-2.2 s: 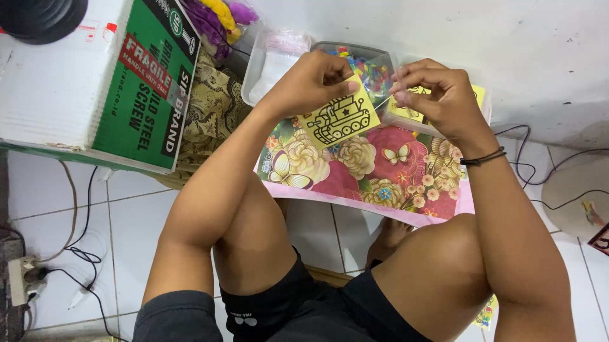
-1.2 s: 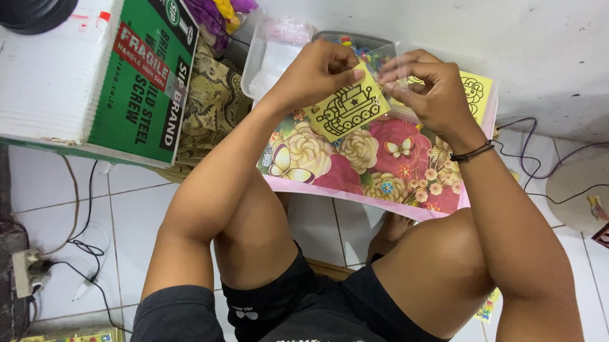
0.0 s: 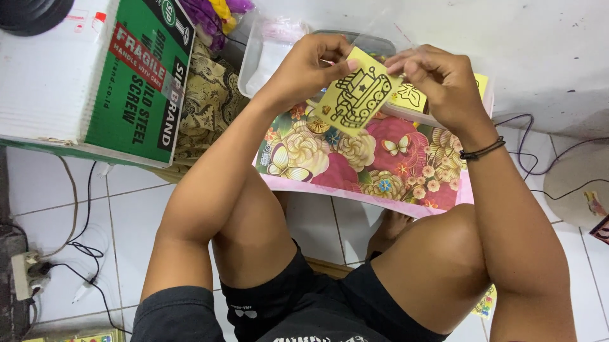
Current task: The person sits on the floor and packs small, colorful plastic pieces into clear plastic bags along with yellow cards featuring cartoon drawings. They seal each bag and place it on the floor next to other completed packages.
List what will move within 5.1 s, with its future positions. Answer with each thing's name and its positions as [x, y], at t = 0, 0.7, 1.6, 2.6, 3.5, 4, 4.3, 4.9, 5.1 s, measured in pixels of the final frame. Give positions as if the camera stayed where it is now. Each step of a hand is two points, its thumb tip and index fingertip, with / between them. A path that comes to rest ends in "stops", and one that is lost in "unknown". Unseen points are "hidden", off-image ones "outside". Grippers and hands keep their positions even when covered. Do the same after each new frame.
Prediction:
yellow card with tank drawing: [356, 93] [330, 81] [329, 94] [326, 96] [325, 97] [323, 94] [327, 101] [330, 107] [333, 112]
clear plastic bag: [383, 55] [362, 49] [365, 65] [365, 67] [366, 72] [364, 76] [367, 83] [373, 86] [377, 87]
strip of small colorful plastic pieces: hidden hidden hidden hidden hidden [417, 66] [416, 69] [398, 81] [382, 91]
left hand: [354, 68]/[355, 69] [332, 58]/[328, 50] [333, 73]/[332, 63] [331, 76]/[332, 66] [331, 78]/[332, 68] [335, 77]/[334, 64] [338, 77]/[338, 66] [344, 81]/[343, 72] [350, 86]/[348, 76]
right hand: [403, 66]/[392, 73] [386, 97]/[373, 82] [359, 115]/[353, 102] [361, 114]/[353, 99] [381, 85]/[375, 87] [420, 66]/[424, 51] [421, 68]/[421, 56] [400, 86]/[404, 69] [390, 95]/[393, 77]

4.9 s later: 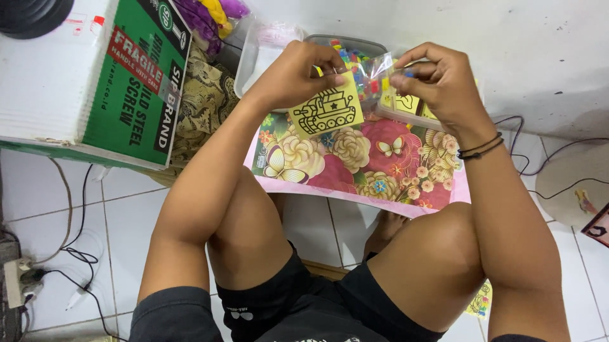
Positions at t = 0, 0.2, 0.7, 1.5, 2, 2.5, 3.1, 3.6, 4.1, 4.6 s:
yellow card with tank drawing: [326, 107] [329, 112] [332, 113] [358, 83] [367, 78] [368, 80] [370, 88] [377, 83] [379, 85] [358, 44]
clear plastic bag: [368, 85] [372, 87] [374, 96] [389, 82] [392, 80] [392, 81] [393, 89] [398, 87] [397, 87] [382, 41]
strip of small colorful plastic pieces: [392, 81] [377, 91] [367, 94] [387, 75] [384, 70] [380, 71] [370, 75] [370, 67] [370, 70] [344, 31]
left hand: [340, 81]/[339, 73] [346, 86]/[343, 77] [353, 92]/[349, 85] [344, 41]/[347, 37] [357, 70]/[356, 67] [362, 73]/[362, 54] [363, 85]/[354, 73] [362, 73]/[359, 74] [364, 76]/[359, 76] [338, 39]/[340, 31]
right hand: [395, 85]/[398, 69] [385, 94]/[387, 77] [381, 104]/[385, 57] [395, 78]/[401, 64] [395, 73]/[413, 62] [400, 74]/[395, 60] [392, 82]/[388, 70] [392, 74]/[395, 70] [386, 77]/[391, 68] [473, 24]/[443, 5]

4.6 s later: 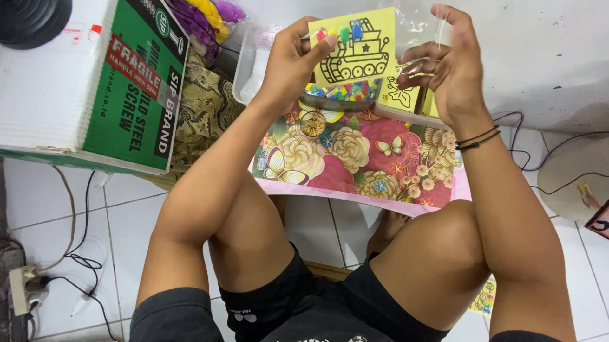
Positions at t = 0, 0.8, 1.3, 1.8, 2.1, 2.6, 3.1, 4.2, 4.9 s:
yellow card with tank drawing: [353, 48] [364, 97] [362, 81] [368, 78] [366, 75] [369, 84] [363, 90] [361, 112] [362, 106]
clear plastic bag: [376, 44] [367, 89] [364, 65] [369, 73] [366, 74] [369, 82] [363, 88] [361, 111] [362, 105]
strip of small colorful plastic pieces: [339, 35] [350, 100] [346, 95] [355, 87] [353, 85] [354, 97] [349, 102] [347, 121] [349, 116]
left hand: [333, 43]/[334, 35] [345, 75]/[339, 29] [339, 50]/[322, 35] [342, 59]/[343, 45] [336, 55]/[339, 52] [341, 49]/[332, 51] [341, 67]/[342, 62] [349, 89]/[348, 83] [347, 85]/[345, 79]
right hand: [465, 26]/[436, 7] [394, 89]/[398, 28] [393, 77]/[410, 26] [396, 67]/[392, 56] [396, 65]/[395, 63] [398, 65]/[397, 65] [389, 71]/[392, 67] [368, 92]/[367, 87] [388, 88]/[393, 90]

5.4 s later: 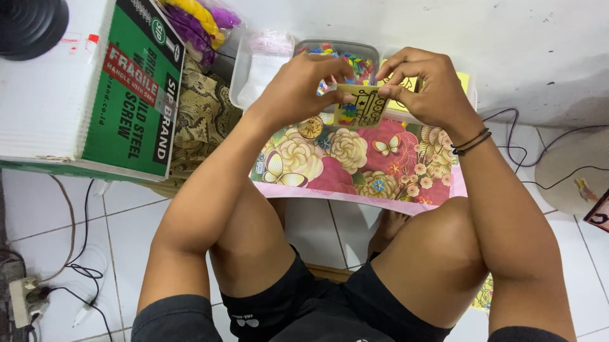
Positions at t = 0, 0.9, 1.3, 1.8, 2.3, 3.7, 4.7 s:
yellow card with tank drawing: [360, 105] [365, 112] [364, 112] [365, 112] [369, 111] [366, 106] [375, 98]
clear plastic bag: [360, 105] [365, 111] [364, 111] [365, 111] [369, 110] [366, 105] [375, 97]
strip of small colorful plastic pieces: [347, 114] [352, 123] [351, 123] [351, 123] [355, 121] [352, 117] [362, 111]
left hand: [346, 101]/[348, 77] [342, 90]/[340, 87] [343, 88]/[339, 87] [333, 89]/[339, 83] [352, 87]/[350, 67] [334, 85]/[334, 84] [342, 92]/[349, 77]
right hand: [381, 92]/[388, 95] [375, 90]/[377, 86] [375, 90]/[378, 87] [376, 89]/[378, 88] [380, 88]/[384, 84] [393, 91]/[399, 93] [400, 78]/[405, 83]

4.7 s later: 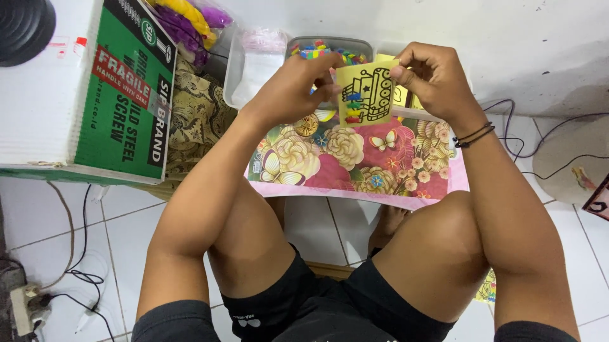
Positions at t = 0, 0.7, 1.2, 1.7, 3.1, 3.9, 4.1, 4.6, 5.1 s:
yellow card with tank drawing: [366, 94] [381, 86] [452, 73] [513, 161] [458, 176] [456, 167] stops
clear plastic bag: [366, 93] [381, 85] [453, 72] [513, 160] [458, 176] [456, 167] stops
strip of small colorful plastic pieces: [354, 107] [377, 101] [467, 88] [546, 165] [476, 179] hidden hidden hidden [481, 169]
left hand: [333, 90]/[339, 73] [329, 94]/[347, 60] [330, 104]/[339, 76] [300, 109]/[308, 95] [276, 103]/[296, 97] [299, 110]/[303, 109] [301, 114]/[304, 113] [307, 116]/[305, 113] [305, 118]/[303, 114]
right hand: [390, 73]/[395, 78] [403, 75]/[404, 63] [482, 67]/[495, 60] [541, 169]/[540, 162] [468, 189]/[474, 174] [440, 173]/[461, 163] [442, 177]/[461, 164] [442, 176]/[458, 161] [477, 181]/[487, 164]

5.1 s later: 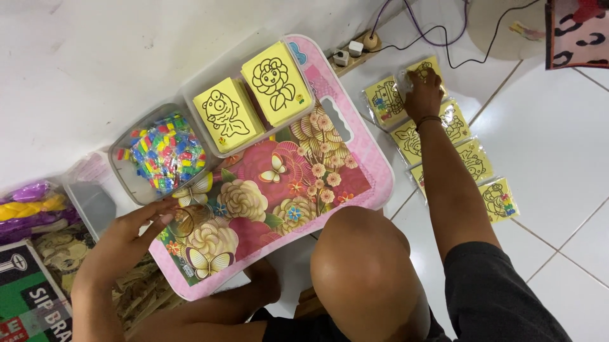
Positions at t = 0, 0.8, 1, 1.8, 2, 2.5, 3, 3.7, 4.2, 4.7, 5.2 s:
left hand: [167, 219]/[174, 207] [166, 217]/[171, 204] [167, 217]/[172, 205] [170, 213]/[179, 200] [170, 215]/[181, 197] [132, 215]/[146, 200] [142, 206]/[137, 209] [159, 208]/[149, 202] [108, 201]/[100, 186] [103, 203]/[100, 187] [123, 205]/[125, 200]
right hand: [413, 96]/[410, 72] [368, 114]/[379, 88] [375, 120]/[379, 94] [377, 97]/[386, 74] [347, 98]/[347, 75] [209, 164]/[193, 133] [227, 199]/[215, 188] [227, 204]/[223, 190] [229, 201]/[219, 184] [229, 200]/[219, 183] [231, 205]/[221, 187]

